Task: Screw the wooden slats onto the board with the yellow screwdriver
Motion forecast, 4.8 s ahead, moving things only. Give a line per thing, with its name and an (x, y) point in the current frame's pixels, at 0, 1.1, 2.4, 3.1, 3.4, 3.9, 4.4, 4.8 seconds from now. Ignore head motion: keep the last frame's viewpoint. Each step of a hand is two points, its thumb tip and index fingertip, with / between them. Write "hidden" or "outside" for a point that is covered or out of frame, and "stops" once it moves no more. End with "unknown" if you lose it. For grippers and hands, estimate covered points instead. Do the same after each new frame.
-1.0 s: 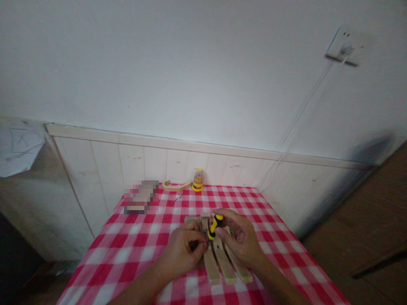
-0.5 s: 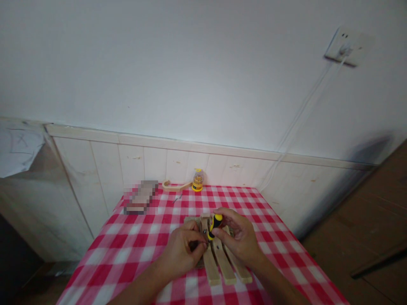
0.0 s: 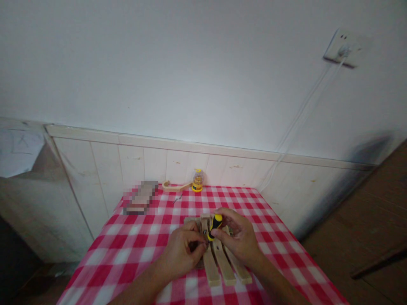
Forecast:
yellow and black screwdriver: (214, 227) (214, 216) (219, 223) (216, 228) (215, 227) (214, 227) (218, 217) (216, 216)
left hand: (202, 244)/(205, 252) (200, 232)/(210, 234) (201, 237)/(206, 242) (201, 244)/(206, 251) (201, 244)/(207, 251) (201, 243)/(207, 251) (198, 231)/(205, 233) (199, 233)/(208, 234)
right hand: (213, 229)/(214, 214) (215, 218)/(213, 202) (219, 221)/(221, 206) (217, 228)/(214, 213) (214, 229)/(214, 214) (212, 230)/(214, 215) (219, 217)/(222, 203) (217, 218)/(217, 203)

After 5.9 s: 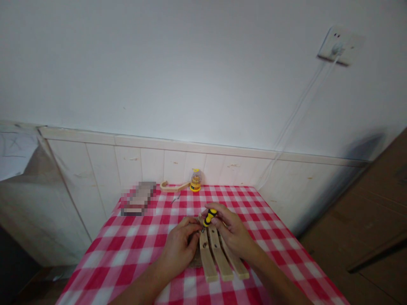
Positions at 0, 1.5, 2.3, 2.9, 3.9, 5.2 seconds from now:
yellow and black screwdriver: (209, 219) (209, 219) (209, 218) (215, 218) (213, 230) (228, 192)
left hand: (197, 232)/(207, 232) (198, 231)/(206, 233) (197, 231)/(206, 232) (200, 236)/(204, 241) (202, 242)/(207, 250) (228, 206)/(233, 190)
right hand: (212, 217)/(203, 206) (208, 221)/(203, 205) (207, 222)/(204, 205) (212, 221)/(212, 206) (208, 234)/(211, 218) (219, 194)/(230, 187)

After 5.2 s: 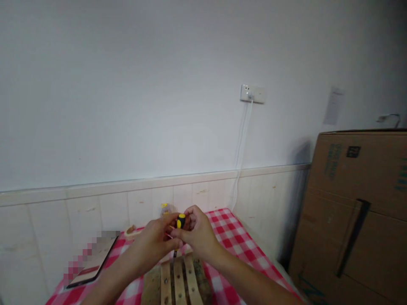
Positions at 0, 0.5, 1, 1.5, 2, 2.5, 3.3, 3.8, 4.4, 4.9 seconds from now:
yellow and black screwdriver: (180, 225) (162, 227) (152, 265) (157, 261) (167, 256) (156, 257) (163, 259) (160, 259) (163, 270) (162, 271)
left hand: (180, 241)/(188, 222) (168, 232)/(166, 219) (157, 267)/(156, 258) (164, 263)/(160, 258) (168, 260)/(170, 241) (158, 255)/(157, 239) (160, 264)/(158, 251) (158, 264)/(153, 248) (159, 279)/(159, 258) (162, 276)/(162, 259)
right hand: (166, 232)/(182, 219) (201, 231)/(202, 227) (181, 265)/(183, 255) (181, 267)/(182, 256) (183, 265)/(183, 258) (182, 265)/(182, 258) (180, 264)/(182, 260) stops

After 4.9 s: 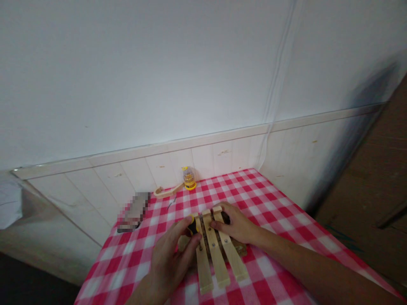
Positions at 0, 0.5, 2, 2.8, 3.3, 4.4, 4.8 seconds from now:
yellow and black screwdriver: (193, 229) (190, 227) (191, 229) (189, 228) (184, 220) (191, 218) (191, 215)
left hand: (194, 233)/(191, 218) (192, 234)/(186, 220) (193, 235)/(188, 219) (189, 233)/(184, 219) (185, 227)/(175, 212) (192, 225)/(185, 209) (190, 225)/(185, 207)

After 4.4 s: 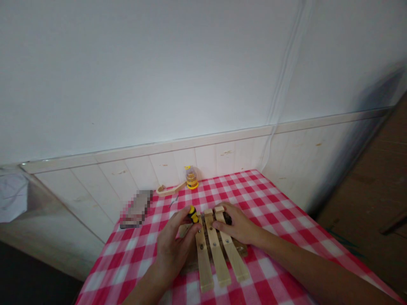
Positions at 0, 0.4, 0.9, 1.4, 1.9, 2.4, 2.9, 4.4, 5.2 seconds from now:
yellow and black screwdriver: (195, 217) (194, 214) (194, 215) (194, 216) (193, 216) (192, 217) (196, 225) (198, 226) (191, 219)
left hand: (195, 224)/(188, 207) (193, 223)/(188, 206) (194, 223)/(189, 207) (193, 224)/(187, 205) (196, 223)/(186, 207) (194, 223)/(184, 205) (197, 234)/(189, 215) (196, 234)/(191, 214) (192, 228)/(181, 205)

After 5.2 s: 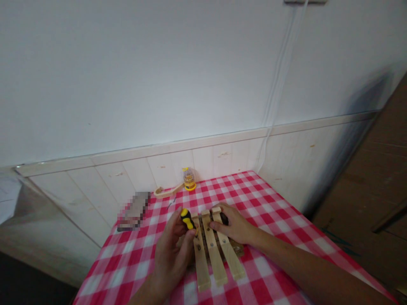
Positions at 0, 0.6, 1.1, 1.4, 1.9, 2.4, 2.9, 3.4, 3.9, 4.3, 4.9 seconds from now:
left hand: (189, 229)/(178, 206) (189, 223)/(179, 205) (192, 225)/(183, 208) (192, 224)/(183, 204) (190, 227)/(187, 209) (192, 228)/(188, 210) (193, 228)/(184, 209) (193, 225)/(185, 204) (191, 224)/(181, 201) (190, 225)/(182, 201) (191, 229)/(184, 209)

